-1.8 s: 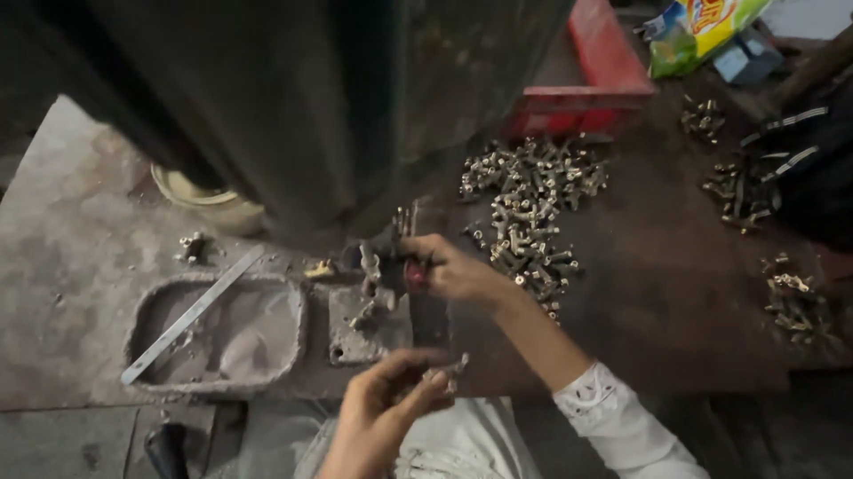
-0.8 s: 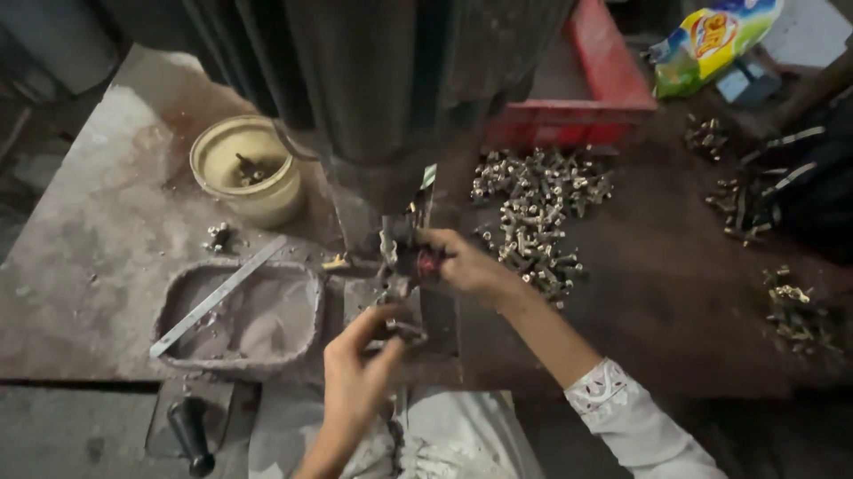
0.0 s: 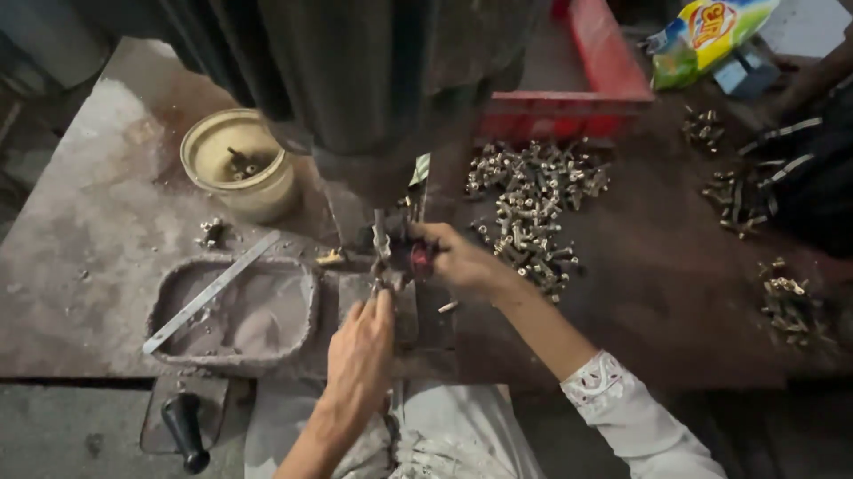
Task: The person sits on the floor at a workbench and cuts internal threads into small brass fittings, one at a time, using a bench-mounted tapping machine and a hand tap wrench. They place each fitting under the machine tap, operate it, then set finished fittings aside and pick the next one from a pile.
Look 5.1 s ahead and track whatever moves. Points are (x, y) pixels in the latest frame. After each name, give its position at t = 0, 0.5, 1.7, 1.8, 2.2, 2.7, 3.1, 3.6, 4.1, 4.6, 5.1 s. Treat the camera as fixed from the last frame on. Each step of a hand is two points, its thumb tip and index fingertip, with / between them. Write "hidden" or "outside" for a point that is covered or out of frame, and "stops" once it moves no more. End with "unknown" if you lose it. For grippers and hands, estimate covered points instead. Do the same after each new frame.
red-handled tap wrench: (418, 254) (419, 288) (423, 283) (420, 287) (421, 277) (419, 282) (424, 287) (422, 291) (432, 338) (423, 319) (423, 286)
small brass fitting: (381, 241) (401, 248) (411, 251) (408, 256) (406, 245) (404, 254) (406, 257) (390, 275) (315, 218) (240, 161) (240, 161)
small brass fitting: (377, 289) (367, 301) (367, 301) (367, 301) (367, 301) (350, 309) (350, 331) (360, 320) (371, 308) (383, 294) (383, 279)
left hand: (384, 335)/(389, 294) (408, 383)/(413, 367) (338, 361)/(335, 349) (345, 354)/(339, 340) (347, 339)/(341, 326) (347, 324)/(340, 304) (343, 343)/(330, 319) (341, 314)/(349, 271) (309, 325)/(311, 304) (375, 309)/(365, 277) (381, 334)/(382, 314)
right hand: (421, 266)/(393, 235) (433, 293)/(428, 260) (432, 297)/(436, 265) (429, 299)/(432, 267) (431, 296)/(432, 260) (431, 297)/(432, 263) (432, 305)/(431, 268) (439, 300)/(426, 272) (446, 362)/(420, 337) (433, 332)/(420, 288) (442, 295)/(424, 263)

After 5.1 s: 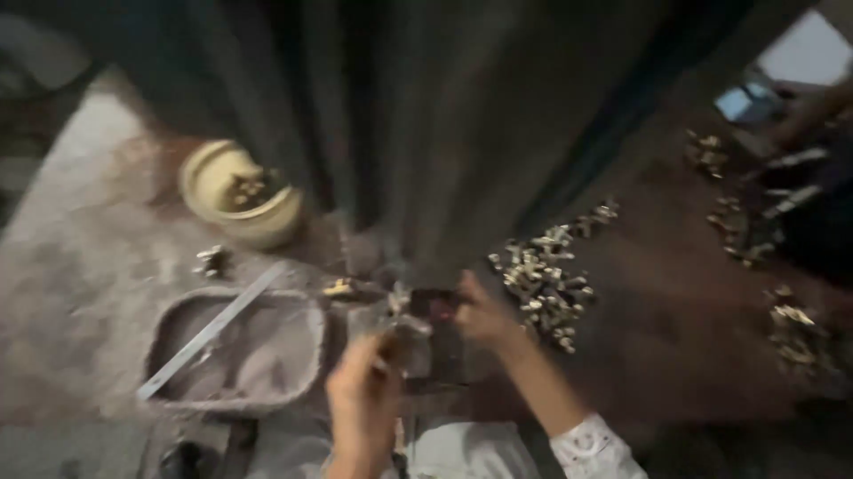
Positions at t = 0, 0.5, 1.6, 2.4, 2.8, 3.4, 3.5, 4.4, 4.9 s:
red-handled tap wrench: (441, 309) (416, 321) (425, 283) (438, 312) (446, 316) (446, 306) (442, 308) (439, 311) (447, 311)
small brass fitting: (399, 299) (387, 287) (388, 269) (413, 283) (420, 283) (419, 271) stops
small brass fitting: hidden hidden (413, 317) (384, 337) (384, 337) (384, 337) (384, 337) (366, 359) (364, 307)
left hand: (405, 364)/(406, 343) (492, 296)/(497, 274) (436, 355)/(442, 322) (274, 395)/(284, 376) (272, 384)/(280, 373) (392, 388)/(385, 370) (395, 383)/(387, 369) (369, 381)/(361, 358) (366, 350)/(335, 304)
right hand: (461, 318)/(442, 285) (430, 333)/(433, 295) (445, 287)/(424, 252) (451, 325)/(449, 290) (455, 328)/(454, 301) (453, 321)/(455, 284) (450, 322)/(452, 286) (451, 328)/(450, 292) (456, 324)/(451, 291)

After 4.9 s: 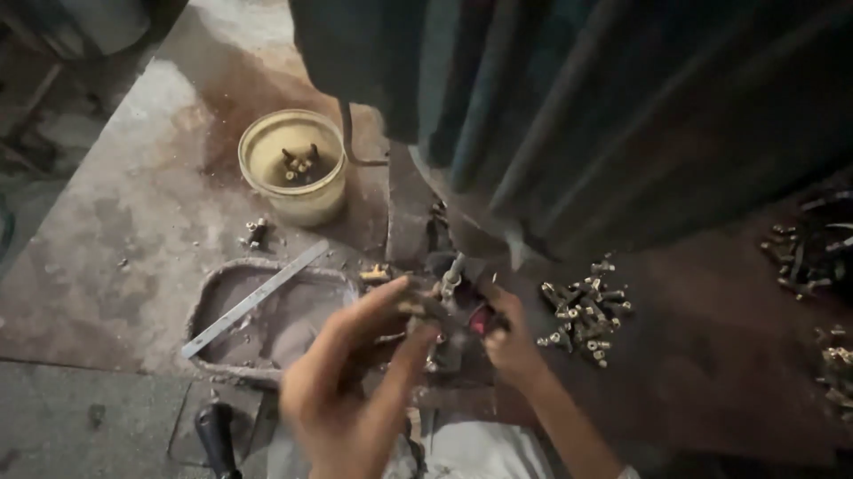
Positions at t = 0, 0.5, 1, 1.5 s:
red-handled tap wrench: (480, 317) (473, 378) (451, 348) (471, 334)
small brass fitting: (452, 278) (441, 351) (305, 175) (305, 175)
small brass fitting: (418, 303) (398, 377) (354, 338) (453, 301)
left hand: (420, 347)/(397, 296) (428, 363)/(421, 341) (379, 330)/(371, 304) (446, 319)/(419, 276)
right hand: (488, 331)/(487, 297) (495, 386)/(477, 343) (477, 363)/(451, 341) (468, 331)/(467, 306)

